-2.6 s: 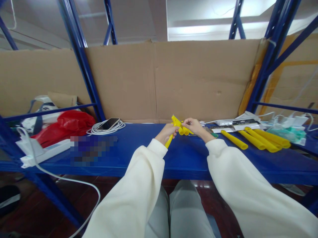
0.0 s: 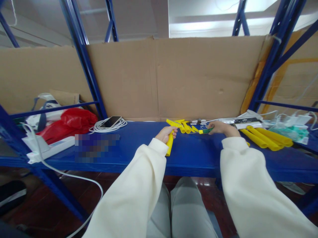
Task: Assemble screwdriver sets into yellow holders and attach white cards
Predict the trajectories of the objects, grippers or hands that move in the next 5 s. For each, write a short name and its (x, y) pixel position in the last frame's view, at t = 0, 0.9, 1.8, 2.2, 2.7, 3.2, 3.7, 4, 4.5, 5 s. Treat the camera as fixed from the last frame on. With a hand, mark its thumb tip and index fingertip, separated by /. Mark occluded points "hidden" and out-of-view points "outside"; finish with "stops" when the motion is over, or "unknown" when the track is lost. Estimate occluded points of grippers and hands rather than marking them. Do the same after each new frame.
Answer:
green and yellow screwdriver: hidden (196, 118) (195, 118) (194, 119) (193, 119) (190, 117) (187, 117) (186, 116) (187, 119) (189, 119)

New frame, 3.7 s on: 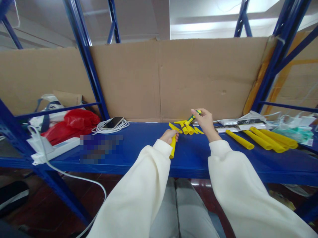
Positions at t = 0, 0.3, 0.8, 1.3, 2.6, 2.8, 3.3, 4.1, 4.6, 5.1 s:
left hand: (180, 132)/(179, 131) (177, 132)/(178, 131) (179, 131)/(178, 130) (178, 132)/(178, 130) (178, 126)/(179, 128) (179, 128)/(179, 130) stops
right hand: (191, 110)/(195, 112) (195, 112)/(195, 114) (196, 111)/(198, 114) (197, 111)/(201, 115) (197, 112)/(198, 113) (197, 112)/(199, 113) (198, 112)/(201, 114) (198, 112)/(200, 115) stops

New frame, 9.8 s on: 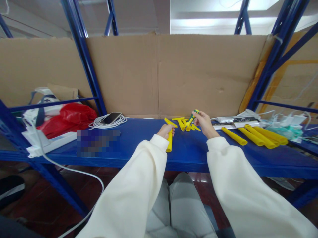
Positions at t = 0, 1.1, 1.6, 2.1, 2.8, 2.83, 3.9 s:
yellow T-shaped plastic holder: (170, 134) (171, 130) (177, 130) (179, 126) (179, 125) stops
green and yellow screwdriver: (192, 118) (182, 134) stops
left hand: (178, 124)/(176, 126) (174, 125)/(174, 115) (177, 133)/(185, 128) (177, 130)/(183, 126) stops
right hand: (191, 109)/(195, 115) (202, 129)/(199, 125) (202, 128)/(200, 127) (190, 122)/(190, 124) (184, 124)/(185, 126) (184, 124)/(185, 126) (184, 124)/(188, 122)

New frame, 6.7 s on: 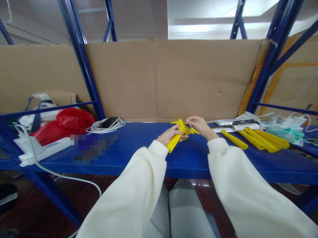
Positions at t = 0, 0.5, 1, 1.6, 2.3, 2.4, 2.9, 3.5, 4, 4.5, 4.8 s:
green and yellow screwdriver: (182, 139) (182, 139) (182, 139) (182, 139) (182, 139) (180, 137) (184, 128) (190, 119) stops
left hand: (183, 133)/(182, 124) (183, 133)/(182, 124) (183, 133)/(181, 124) (184, 133)/(183, 123) (176, 128)/(171, 121) (175, 129)/(171, 121) (174, 129)/(170, 122) (175, 131)/(171, 123) stops
right hand: (184, 120)/(187, 121) (181, 124)/(184, 124) (181, 123)/(184, 125) (182, 122)/(183, 121) (182, 129)/(186, 129) (182, 137)/(183, 134) (184, 125)/(187, 126) (196, 111)/(197, 118) stops

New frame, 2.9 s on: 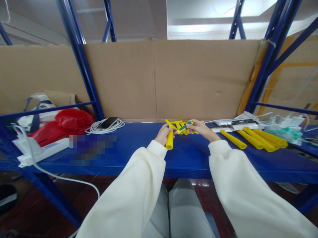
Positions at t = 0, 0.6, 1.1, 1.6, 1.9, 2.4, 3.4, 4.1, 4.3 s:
green and yellow screwdriver: (183, 128) (189, 119) stops
right hand: (183, 125)/(186, 126) (195, 111)/(196, 118) (194, 112)/(196, 118) (192, 114)/(196, 120) (194, 112)/(196, 120) (197, 112)/(197, 118) stops

